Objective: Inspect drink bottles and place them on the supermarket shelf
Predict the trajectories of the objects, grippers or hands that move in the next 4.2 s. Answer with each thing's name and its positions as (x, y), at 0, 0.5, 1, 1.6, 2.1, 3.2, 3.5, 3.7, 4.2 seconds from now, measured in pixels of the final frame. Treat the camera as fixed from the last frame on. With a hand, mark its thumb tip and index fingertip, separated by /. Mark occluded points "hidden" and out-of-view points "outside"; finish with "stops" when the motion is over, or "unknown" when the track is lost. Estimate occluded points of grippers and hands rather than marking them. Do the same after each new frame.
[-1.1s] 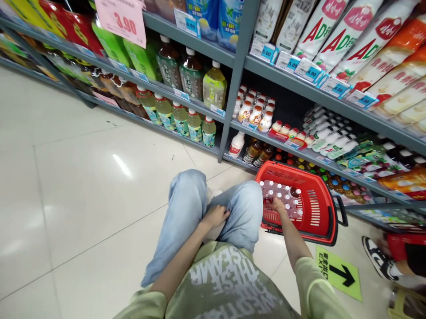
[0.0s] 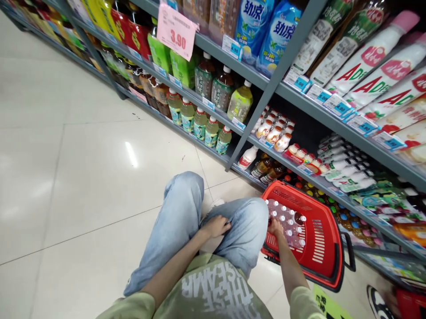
glass jar of pale fruit with red lid: hidden (269, 231) (276, 232) (303, 213) (246, 216) (218, 213) (218, 214) (215, 217) (221, 211)
left hand: (230, 224)/(225, 229) (228, 222)/(225, 228) (227, 222)/(224, 226) (224, 222)/(226, 222) (216, 218)/(231, 209) (219, 241)/(220, 228) (213, 241)/(221, 235) (200, 238)/(222, 236) (209, 216)/(219, 216)

